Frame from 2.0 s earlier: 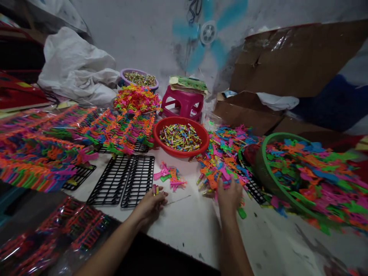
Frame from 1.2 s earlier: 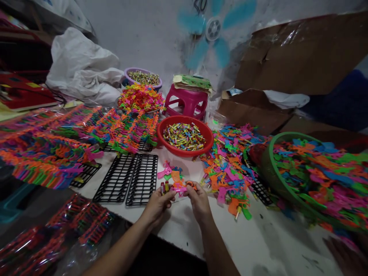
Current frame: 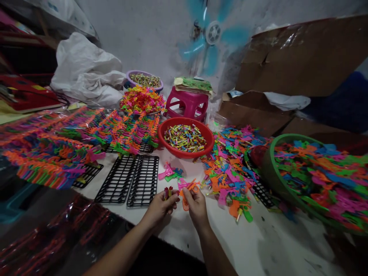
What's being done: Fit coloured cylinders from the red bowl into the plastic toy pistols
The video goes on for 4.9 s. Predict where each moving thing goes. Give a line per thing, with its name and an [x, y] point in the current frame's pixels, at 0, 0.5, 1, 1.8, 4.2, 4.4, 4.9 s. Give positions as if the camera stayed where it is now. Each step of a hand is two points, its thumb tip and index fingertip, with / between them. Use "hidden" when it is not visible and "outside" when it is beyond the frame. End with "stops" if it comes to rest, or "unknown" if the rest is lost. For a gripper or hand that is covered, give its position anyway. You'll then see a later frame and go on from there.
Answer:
handful of coloured cylinders: [168, 192] [175, 194] [162, 188] [163, 192] hidden hidden hidden
orange toy pistol: [187, 195] [195, 189] hidden hidden hidden hidden hidden
pink toy pistol: [166, 172] [166, 172] [166, 172] [166, 172] [167, 185] [165, 184] [177, 190]
green toy pistol: [174, 176] [174, 176] [174, 176] [179, 185] hidden hidden hidden
blue toy pistol: [179, 172] [179, 172] [179, 172] [186, 181] hidden hidden hidden
left hand: [179, 193]/[178, 192] [182, 194]/[181, 196] [171, 188]/[169, 186] [172, 185]/[171, 189] [166, 191]/[167, 191] [165, 189]/[163, 192] [173, 196]/[171, 198]
right hand: [185, 187]/[185, 192] [195, 183]/[196, 189] [181, 177]/[182, 176] [181, 193]/[184, 179] unknown

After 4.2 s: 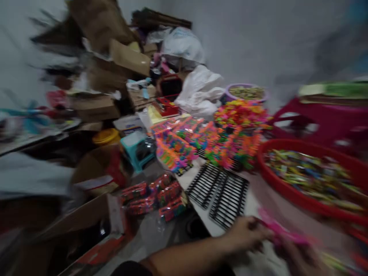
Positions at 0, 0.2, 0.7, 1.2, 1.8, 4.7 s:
pink toy pistol: [279, 230] [278, 227] [317, 258] [337, 269] [343, 267] hidden
left hand: [279, 238]/[274, 237] [282, 236]/[270, 234] [304, 258]/[292, 256] [308, 254]/[297, 252] [313, 271]/[307, 254] [310, 267]/[318, 275]

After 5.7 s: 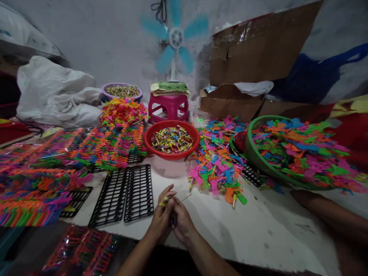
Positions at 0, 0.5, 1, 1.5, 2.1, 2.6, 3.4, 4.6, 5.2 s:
thin metal poking tool: [181, 201] [180, 201] [179, 201] [178, 201] [179, 202] [170, 205] hidden [176, 202] hidden
handful of coloured cylinders: [164, 202] [179, 206] [169, 202] [171, 205] [171, 205] [160, 204] [161, 205] [160, 207] [162, 209]
orange toy pistol: hidden hidden hidden hidden hidden [176, 178] [178, 207] [212, 174] hidden
pink toy pistol: hidden hidden hidden hidden hidden [168, 190] [164, 191] [164, 191] [178, 198]
left hand: [172, 199]/[177, 193] [175, 220]/[186, 207] [180, 202]/[180, 197] [178, 209]/[175, 201] [177, 206]/[174, 198] [166, 198]/[162, 187] [173, 200]/[173, 202] [171, 204]/[168, 201] [170, 205]/[169, 200]
right hand: [170, 198]/[166, 198] [181, 199]/[182, 200] [178, 190]/[173, 191] [286, 160]/[309, 159] [294, 133]/[310, 127] [179, 172]/[178, 170] [180, 194]/[180, 197] [214, 166]/[220, 164] [179, 190]/[179, 197]

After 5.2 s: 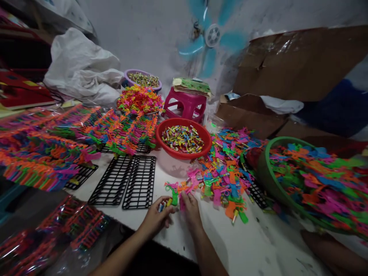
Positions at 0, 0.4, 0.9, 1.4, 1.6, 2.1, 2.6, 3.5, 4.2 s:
pink toy pistol: [183, 199] [182, 203] [183, 206] [218, 193] [217, 196] stops
green toy pistol: [174, 195] [174, 195] [174, 195] [174, 195] [174, 195] [190, 196] [180, 198] hidden hidden
left hand: [173, 204]/[171, 198] [174, 205]/[174, 200] [174, 206]/[175, 210] [174, 203]/[171, 197] [172, 200]/[172, 194] [171, 199]/[172, 194] [174, 202]/[175, 199] [175, 199]/[175, 189] [173, 198]/[174, 204]
right hand: [184, 191]/[182, 198] [181, 195]/[180, 204] [182, 198]/[179, 206] [219, 175]/[221, 175] [187, 184]/[188, 178] [187, 197]/[185, 192] [182, 195]/[181, 199] [234, 167]/[236, 165] unknown

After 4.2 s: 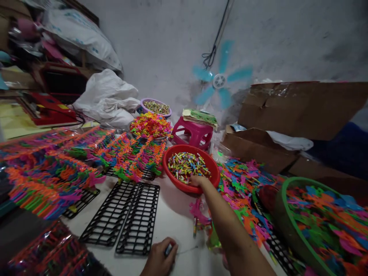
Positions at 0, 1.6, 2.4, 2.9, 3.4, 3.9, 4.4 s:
handful of coloured cylinders: hidden [172, 248] [166, 241] [175, 250] [169, 245] [175, 253] [169, 248]
green toy pistol: hidden hidden hidden hidden hidden [193, 272] [188, 252]
left hand: [177, 244]/[177, 253] [177, 251]/[175, 242] [174, 241]/[173, 230] [180, 253]/[185, 247] [176, 246]/[177, 234] [191, 255]/[185, 252] [185, 247]/[179, 250]

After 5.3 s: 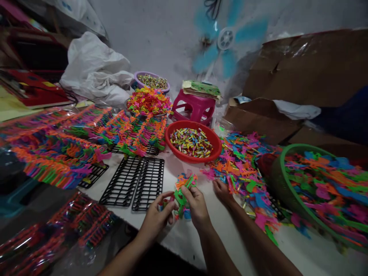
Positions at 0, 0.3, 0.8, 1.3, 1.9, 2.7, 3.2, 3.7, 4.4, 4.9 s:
handful of coloured cylinders: [164, 205] [154, 204] [158, 206] [158, 205] [164, 198] [166, 198] [181, 205] hidden hidden hidden
green toy pistol: [181, 199] [173, 189] [180, 193] hidden hidden hidden hidden hidden hidden hidden
pink toy pistol: hidden hidden hidden hidden hidden [179, 203] [196, 203] [240, 186] hidden hidden
green toy pistol: hidden hidden hidden hidden hidden hidden hidden [184, 207] [182, 201] [204, 205]
left hand: [176, 200]/[175, 195] [164, 197]/[166, 196] [169, 205]/[170, 202] [168, 201]/[166, 195] [170, 198]/[171, 196] [173, 196]/[174, 191] [191, 206]/[190, 203] [184, 207]/[181, 195] [176, 197]/[174, 189] [191, 204]/[187, 193]
right hand: [182, 187]/[182, 192] [170, 189]/[169, 194] [172, 194]/[170, 198] [244, 170]/[249, 172] [199, 181]/[200, 183] [178, 202]/[180, 199] [195, 202]/[193, 205] [239, 186]/[247, 183] [199, 196]/[199, 196] [200, 196]/[196, 196]

